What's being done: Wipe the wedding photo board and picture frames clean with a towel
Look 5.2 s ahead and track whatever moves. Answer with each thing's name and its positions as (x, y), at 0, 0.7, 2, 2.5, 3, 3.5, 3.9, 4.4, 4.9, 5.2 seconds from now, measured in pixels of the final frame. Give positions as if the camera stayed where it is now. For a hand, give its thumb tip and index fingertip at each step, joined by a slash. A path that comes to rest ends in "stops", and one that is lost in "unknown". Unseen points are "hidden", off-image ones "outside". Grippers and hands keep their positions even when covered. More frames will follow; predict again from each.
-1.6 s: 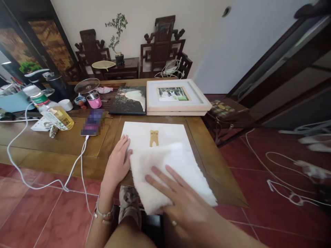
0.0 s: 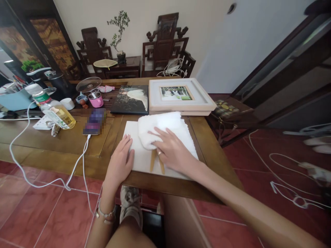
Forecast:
white towel: (165, 134) (165, 135) (164, 142) (163, 138) (166, 164) (162, 133) (165, 165) (170, 129) (176, 168) (181, 139)
right hand: (161, 150)/(149, 147) (162, 151)/(151, 149) (162, 167)/(148, 163) (163, 158)/(149, 155) (165, 197)/(151, 194) (158, 149)/(148, 147) (169, 195)/(153, 193) (167, 142)/(156, 140) (191, 202)/(175, 206) (182, 155)/(173, 157)

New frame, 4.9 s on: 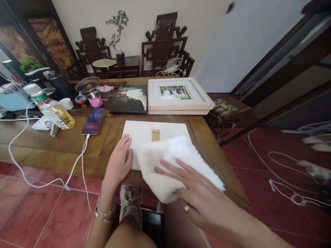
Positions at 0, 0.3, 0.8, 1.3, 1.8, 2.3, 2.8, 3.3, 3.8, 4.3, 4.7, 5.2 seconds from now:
white towel: (175, 167) (180, 138) (193, 171) (190, 132) (195, 177) (181, 131) (176, 172) (184, 125) (168, 162) (154, 135) (173, 158) (177, 139)
left hand: (132, 150)/(135, 138) (132, 150)/(134, 138) (132, 150)/(134, 138) (132, 150)/(134, 138) (132, 150)/(133, 139) (132, 150)/(133, 138) (133, 149)/(135, 138) (132, 150)/(135, 138) (130, 152)/(134, 138) (125, 148)/(124, 130) (134, 150)/(134, 138) (132, 149)/(136, 139)
right hand: (190, 201)/(173, 205) (181, 154)/(171, 156) (197, 199)/(185, 203) (185, 144)/(177, 144) (202, 210)/(195, 217) (171, 141)/(163, 137) (189, 207)/(179, 213) (177, 134)/(168, 132) (180, 189)/(172, 198) (153, 157)/(141, 154) (189, 184)/(179, 192) (175, 161)/(162, 160)

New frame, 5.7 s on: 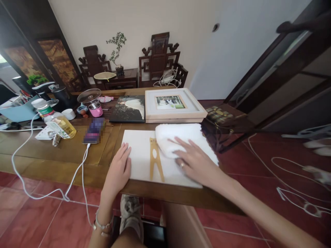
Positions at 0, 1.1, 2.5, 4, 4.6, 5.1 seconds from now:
white towel: (184, 143) (169, 140) (204, 162) (225, 129) (184, 157) (184, 157)
white wedding photo board: (157, 156) (157, 156) (156, 156) (139, 155) (112, 95) (117, 91)
dark wedding photo board: (128, 108) (128, 108) (128, 108) (128, 108) (125, 111) (123, 113)
left hand: (130, 158)/(133, 147) (128, 157)/(132, 146) (127, 156)/(123, 144) (114, 174)/(114, 155) (110, 107)/(106, 97) (120, 114)/(121, 116)
right hand: (180, 159)/(170, 156) (164, 157)/(152, 153) (206, 184)/(198, 192) (205, 156)/(211, 167) (127, 112)/(109, 97) (133, 101)/(116, 93)

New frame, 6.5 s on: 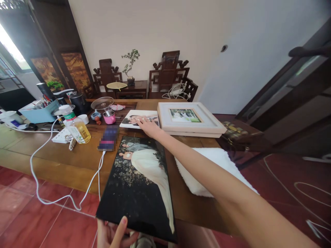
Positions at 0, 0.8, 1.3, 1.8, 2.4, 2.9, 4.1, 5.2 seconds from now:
white towel: (211, 172) (211, 172) (222, 175) (247, 170) (224, 148) (217, 173) (229, 196) (222, 171)
dark wedding photo board: hidden hidden (147, 187) (175, 183) (179, 163) stops
right hand: (139, 131)/(136, 124) (145, 128)/(140, 121) (227, 196)/(215, 177) (269, 194)/(257, 181) (232, 168)/(209, 158) (226, 191)/(213, 190) (236, 218)/(227, 227) (232, 192)/(214, 189)

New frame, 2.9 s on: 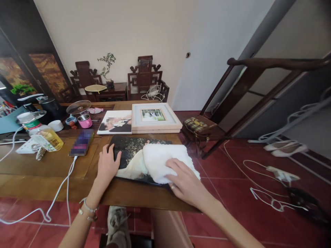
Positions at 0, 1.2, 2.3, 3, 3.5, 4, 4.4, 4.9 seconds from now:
white towel: (169, 163) (175, 180) (172, 161) (172, 183) (165, 148) (170, 156) (167, 161) (165, 144)
left hand: (119, 152)/(113, 145) (119, 157)/(119, 148) stops
right hand: (174, 177)/(166, 177) (179, 196)/(174, 205) (177, 176)/(167, 176) (180, 203)/(176, 211) (168, 161)/(158, 160) (175, 170)/(167, 170) (170, 179)/(160, 179) (166, 155)/(159, 153)

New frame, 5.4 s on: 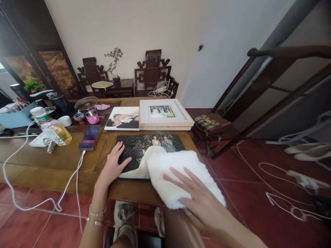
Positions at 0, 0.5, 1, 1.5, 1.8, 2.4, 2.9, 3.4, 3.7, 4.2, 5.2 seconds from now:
white towel: (182, 178) (173, 135) (179, 181) (178, 144) (186, 182) (180, 150) (173, 157) (172, 171) (163, 159) (162, 162) (157, 179)
left hand: (130, 158)/(127, 145) (130, 158)/(127, 145) (130, 158)/(127, 146) (130, 158)/(128, 146) (131, 158)/(129, 147) (131, 158)/(128, 146) (131, 159)/(129, 147) (130, 158)/(129, 146) (125, 154)/(127, 145) stops
right hand: (188, 202)/(179, 204) (171, 144)/(164, 143) (186, 207)/(177, 209) (179, 158)/(170, 156) (193, 205)/(193, 214) (179, 160)/(170, 159) (176, 173)/(165, 172) (162, 191)/(156, 190) (156, 176)/(148, 174) (153, 181)/(146, 183) (150, 205)/(142, 204)

